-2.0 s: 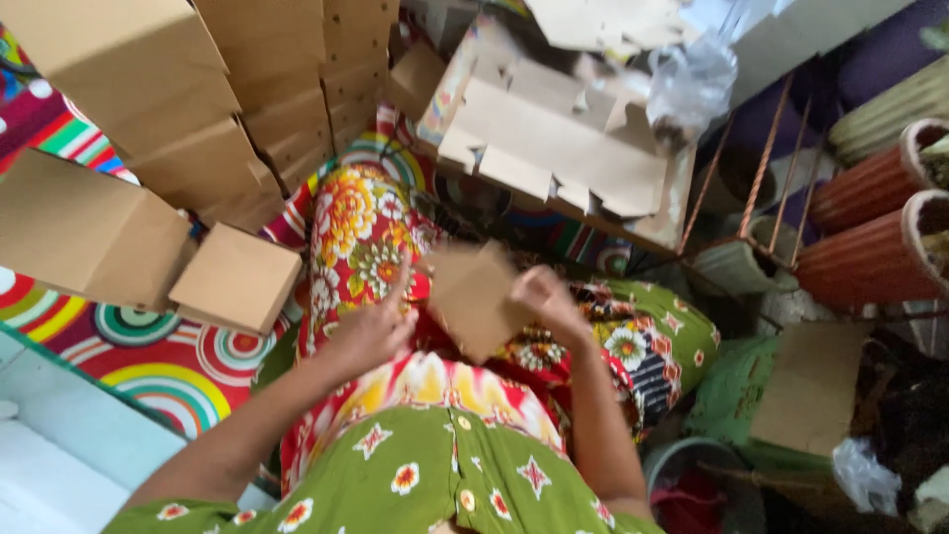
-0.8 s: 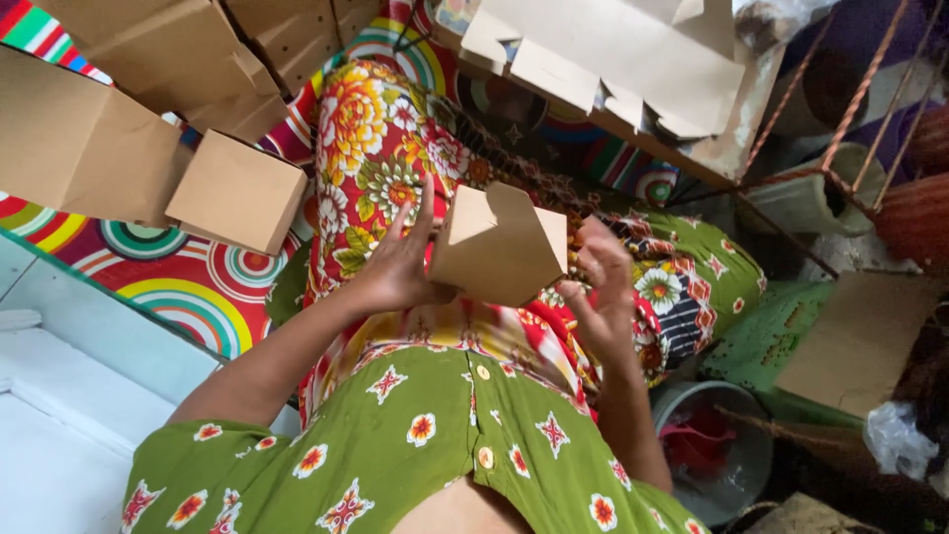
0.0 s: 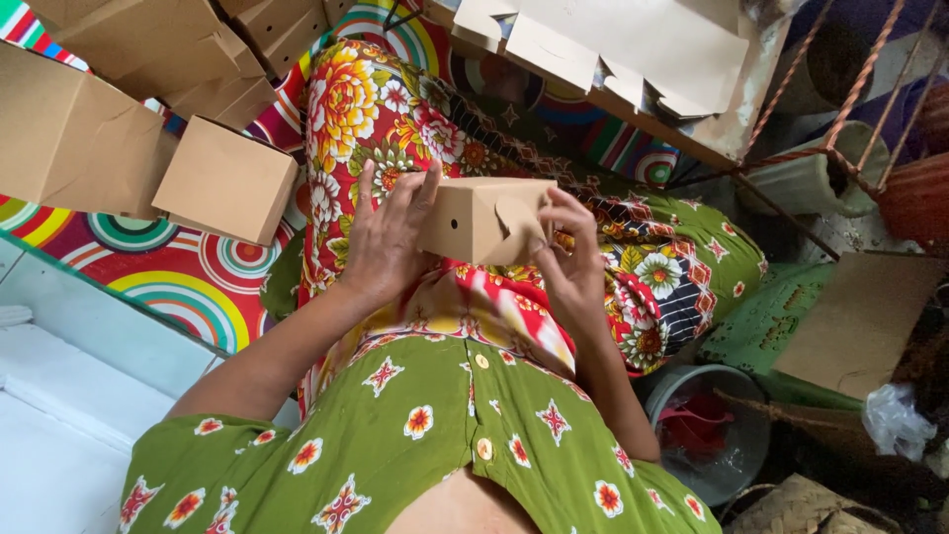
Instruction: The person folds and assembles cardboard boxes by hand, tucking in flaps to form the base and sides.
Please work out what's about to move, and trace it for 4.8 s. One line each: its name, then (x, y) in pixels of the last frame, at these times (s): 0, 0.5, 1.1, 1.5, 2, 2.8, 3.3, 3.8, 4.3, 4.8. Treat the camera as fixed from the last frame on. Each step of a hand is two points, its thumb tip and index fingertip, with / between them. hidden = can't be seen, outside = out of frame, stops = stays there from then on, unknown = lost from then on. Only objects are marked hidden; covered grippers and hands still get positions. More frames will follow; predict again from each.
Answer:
small brown cardboard box: (486, 220) (464, 209) (445, 221) (447, 224) (443, 227) (440, 232) (437, 248) (438, 234) (432, 209) (421, 199)
left hand: (399, 227)/(439, 159) (385, 246)/(420, 157) (401, 264)/(420, 177) (377, 264)/(421, 182) (418, 289)/(418, 187) (435, 289)/(403, 185) (420, 282)/(371, 181) (420, 290)/(370, 178) (423, 268)/(358, 159) (416, 254)/(341, 153)
right hand: (529, 243)/(528, 224) (480, 263)/(479, 194) (473, 254)/(468, 194) (464, 253)/(471, 202) (465, 243)/(471, 179) (494, 213)/(481, 205) (470, 227)/(453, 190) (495, 230)/(472, 205) (496, 240)/(508, 208) (475, 199)/(477, 189)

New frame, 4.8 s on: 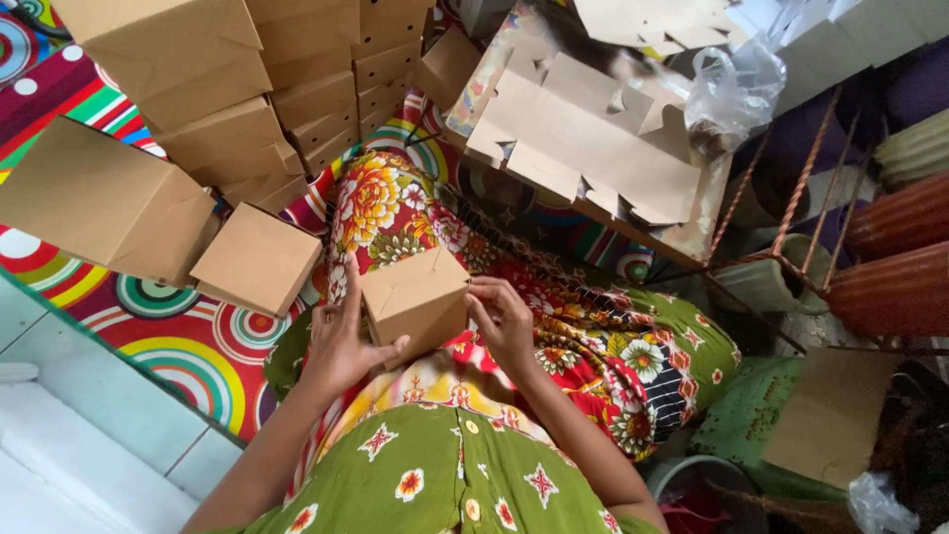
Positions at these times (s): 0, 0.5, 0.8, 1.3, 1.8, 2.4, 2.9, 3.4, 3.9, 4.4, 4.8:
small brown cardboard box: (417, 301) (411, 309) (400, 319) (337, 284) (195, 291) (213, 261) stops
die-cut brown cardboard box blank: (586, 145) (586, 145) (586, 145) (586, 145) (586, 145) (586, 145) (588, 142) (583, 121) (518, 217) (476, 328) (462, 340)
left hand: (407, 349)/(350, 259) (404, 345)/(343, 252) (400, 351)/(335, 264) (325, 347)/(232, 300) (275, 358)/(201, 327) (347, 339)/(295, 291) (392, 329)/(366, 272) (397, 332)/(389, 279) (420, 336)/(410, 282) (458, 375)/(441, 321) (436, 342)/(386, 266)
right hand: (464, 301)/(467, 292) (454, 306)/(453, 268) (449, 310)/(454, 280) (416, 265)/(418, 248) (290, 267)/(292, 241) (531, 206)/(543, 173) (551, 195)/(553, 166) (612, 154)/(608, 144) (573, 284)/(568, 284) (500, 366)/(489, 347) (486, 354)/(471, 316)

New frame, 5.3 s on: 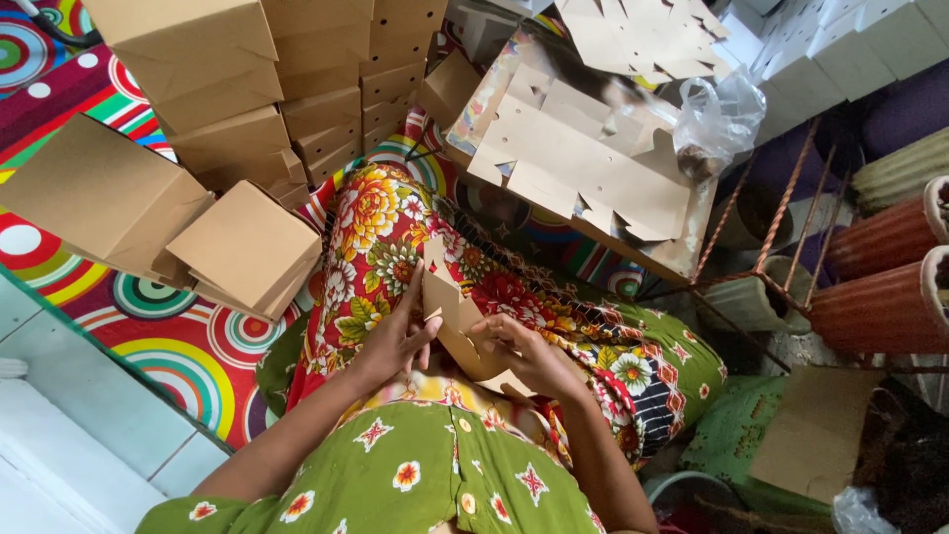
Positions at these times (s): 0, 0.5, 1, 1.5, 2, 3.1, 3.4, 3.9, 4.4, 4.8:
die-cut brown cardboard box blank: (467, 329) (473, 340) (480, 338) (482, 334) (485, 339) (484, 325) (482, 314) (481, 337) (476, 328) (477, 328)
left hand: (440, 322)/(421, 267) (445, 332)/(445, 273) (449, 330)/(469, 287) (452, 336)/(460, 278) (438, 330)/(447, 280) (432, 336)/(448, 281) (426, 304)/(430, 246) (434, 341)/(447, 315) (432, 335)/(437, 333) (427, 333)/(438, 330)
right hand: (486, 347)/(472, 328) (491, 357)/(475, 339) (488, 328)/(472, 323) (484, 323)/(488, 320) (483, 315)/(489, 308) (496, 325)/(496, 296) (521, 325)/(501, 300) (473, 336)/(451, 324) (600, 377)/(601, 359) (552, 341)/(567, 310)

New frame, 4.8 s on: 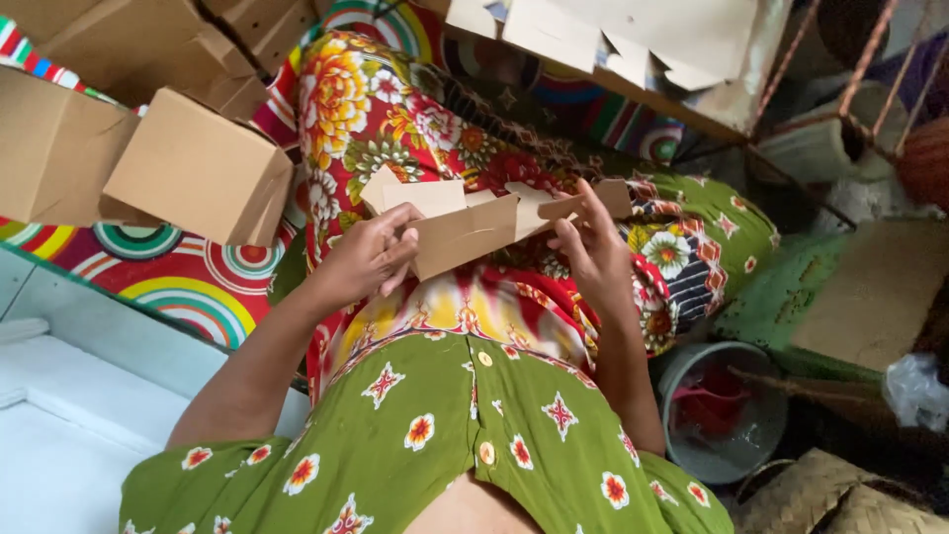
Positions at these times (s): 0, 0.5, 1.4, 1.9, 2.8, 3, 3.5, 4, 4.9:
die-cut brown cardboard box blank: (477, 225) (509, 228) (563, 173) (459, 205) (488, 200) (490, 200) (477, 240) (476, 236) (470, 224)
left hand: (418, 239)/(432, 234) (441, 261)/(451, 249) (425, 253)/(439, 191) (448, 277)/(462, 215) (437, 280)/(428, 206) (432, 272)/(420, 199) (426, 260)/(443, 201) (424, 266)/(453, 232) (428, 254)/(454, 242)
right hand: (567, 231)/(586, 192) (525, 251)/(531, 219) (592, 269)/(577, 268) (531, 228)/(500, 218) (489, 251)/(498, 247) (508, 257)/(509, 251) (515, 287)/(508, 280) (504, 294)/(497, 285) (499, 277)/(487, 262)

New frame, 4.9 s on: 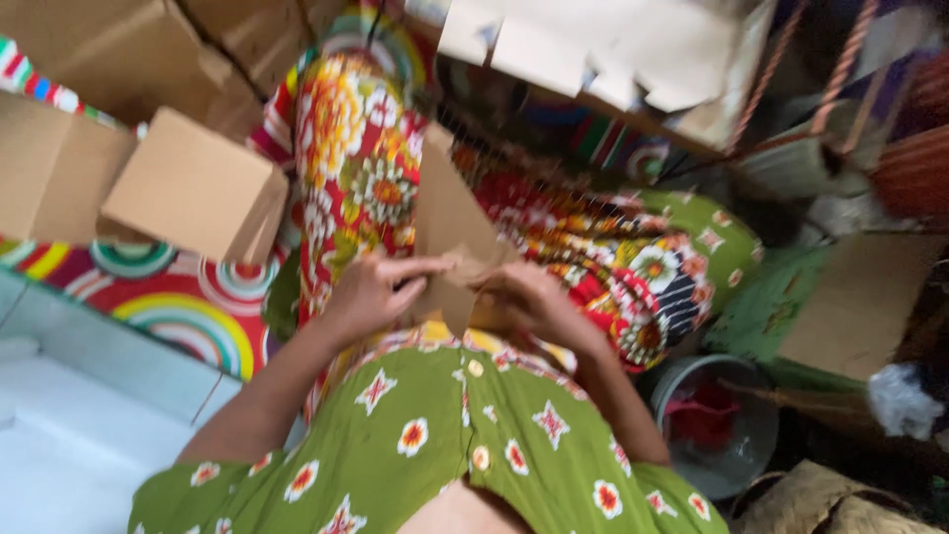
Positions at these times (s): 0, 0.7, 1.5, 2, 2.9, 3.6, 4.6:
die-cut brown cardboard box blank: (457, 252) (456, 244) (477, 224) (480, 213) (489, 227) stops
left hand: (417, 283)/(442, 270) (415, 272)/(440, 248) (427, 277)/(447, 233) (440, 271)/(462, 220) (452, 260)/(470, 209) (447, 265)/(468, 214) (450, 267)/(467, 218)
right hand: (487, 302)/(476, 288) (466, 289)/(470, 269) (493, 267)/(498, 262) (482, 266)/(489, 258) (505, 265)/(510, 265) (499, 280)/(507, 274) (390, 417)/(297, 330)

